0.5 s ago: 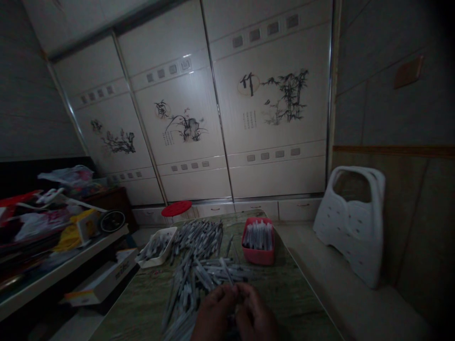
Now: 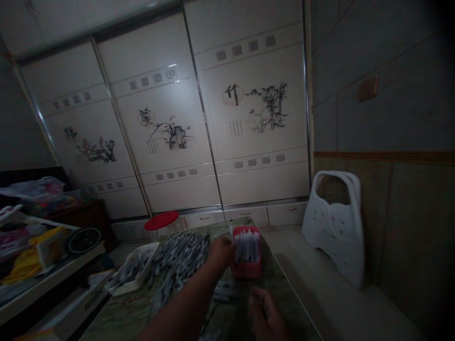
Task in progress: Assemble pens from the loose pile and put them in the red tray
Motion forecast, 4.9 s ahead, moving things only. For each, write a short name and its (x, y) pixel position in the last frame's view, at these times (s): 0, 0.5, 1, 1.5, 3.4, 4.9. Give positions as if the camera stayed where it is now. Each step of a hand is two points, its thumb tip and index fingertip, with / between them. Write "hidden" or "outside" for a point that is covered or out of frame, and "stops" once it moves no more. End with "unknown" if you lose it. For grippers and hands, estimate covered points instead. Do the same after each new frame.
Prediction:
left hand: (238, 245)/(234, 243) (244, 245)/(240, 240) (241, 242)/(237, 237) (243, 251)/(240, 244) (222, 271)/(218, 274) outside
right hand: (251, 293)/(249, 292) (268, 282)/(264, 284) (275, 278)/(267, 281) (265, 284)/(265, 275) (256, 293)/(256, 281) unknown

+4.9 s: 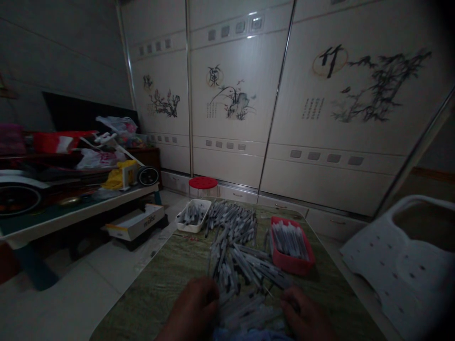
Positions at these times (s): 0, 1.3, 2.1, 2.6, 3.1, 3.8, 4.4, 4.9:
translucent grey pen barrel: hidden (230, 286) (214, 268) (225, 272) (234, 278) (226, 275) (226, 275) (216, 269)
left hand: (209, 305)/(218, 303) (221, 292)/(222, 298) (215, 264)/(214, 266) (223, 269)/(222, 271) (234, 274)/(232, 278) (227, 274)/(225, 275) (226, 273)/(225, 276) (216, 269)/(216, 269)

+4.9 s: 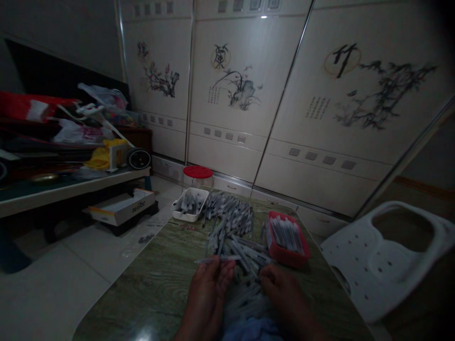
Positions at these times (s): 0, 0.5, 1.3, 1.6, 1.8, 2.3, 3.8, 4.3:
translucent grey pen barrel: (218, 260) (213, 257) (214, 257) (217, 259) (226, 263) (240, 270) (245, 273) (247, 274)
small dark pen end piece: hidden hidden hidden hidden (256, 276) (267, 279) (267, 282) (270, 285)
left hand: (219, 260)/(218, 260) (214, 258)/(214, 258) (212, 257)/(211, 257) (218, 259)/(217, 261) (227, 262)/(227, 263) (240, 266)/(239, 269) (247, 264)/(244, 271) (247, 264)/(244, 271)
right hand: (265, 278)/(262, 283) (255, 271)/(251, 275) (247, 273)/(246, 276) unknown

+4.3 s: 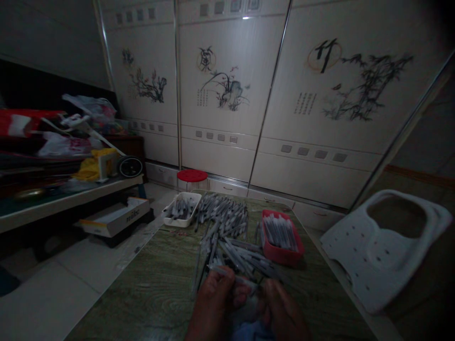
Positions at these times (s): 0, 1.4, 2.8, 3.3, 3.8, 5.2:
translucent grey pen barrel: (235, 278) (243, 282) (245, 285) (248, 285) (249, 287) (279, 282)
left hand: (234, 268)/(233, 276) (239, 274)/(238, 279) (245, 277)/(241, 281) (247, 279)/(244, 282) (249, 281)/(245, 284) (235, 287)/(245, 284)
right hand: (265, 282)/(258, 301) (270, 289)/(267, 311) unknown

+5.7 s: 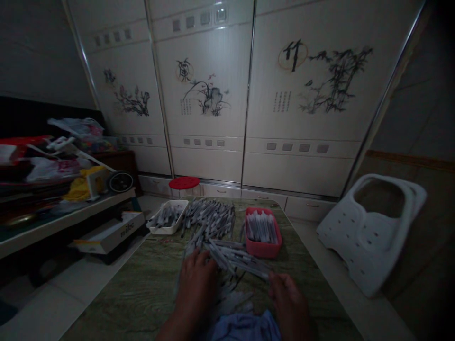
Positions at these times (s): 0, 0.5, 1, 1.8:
translucent grey pen barrel: (254, 272) (261, 268) (262, 274) (249, 294)
clear pen cap: hidden hidden (222, 266) (221, 287)
left hand: (210, 273)/(216, 269) (219, 271)/(221, 270) (223, 265)/(223, 265) (223, 286)/(220, 279)
right hand: (274, 273)/(271, 290) (284, 273)/(279, 289) (283, 277)/(280, 293) (279, 294)/(274, 311)

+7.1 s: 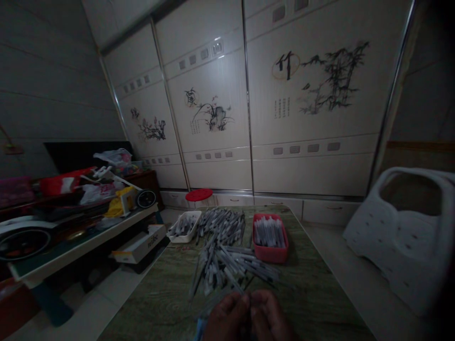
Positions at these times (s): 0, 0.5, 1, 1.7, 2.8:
translucent grey pen barrel: hidden (243, 259) (266, 225) hidden hidden
left hand: (247, 295)/(247, 304) (248, 254)/(248, 260) (271, 225)/(267, 222) (283, 238)/(278, 233) (233, 238)/(235, 239)

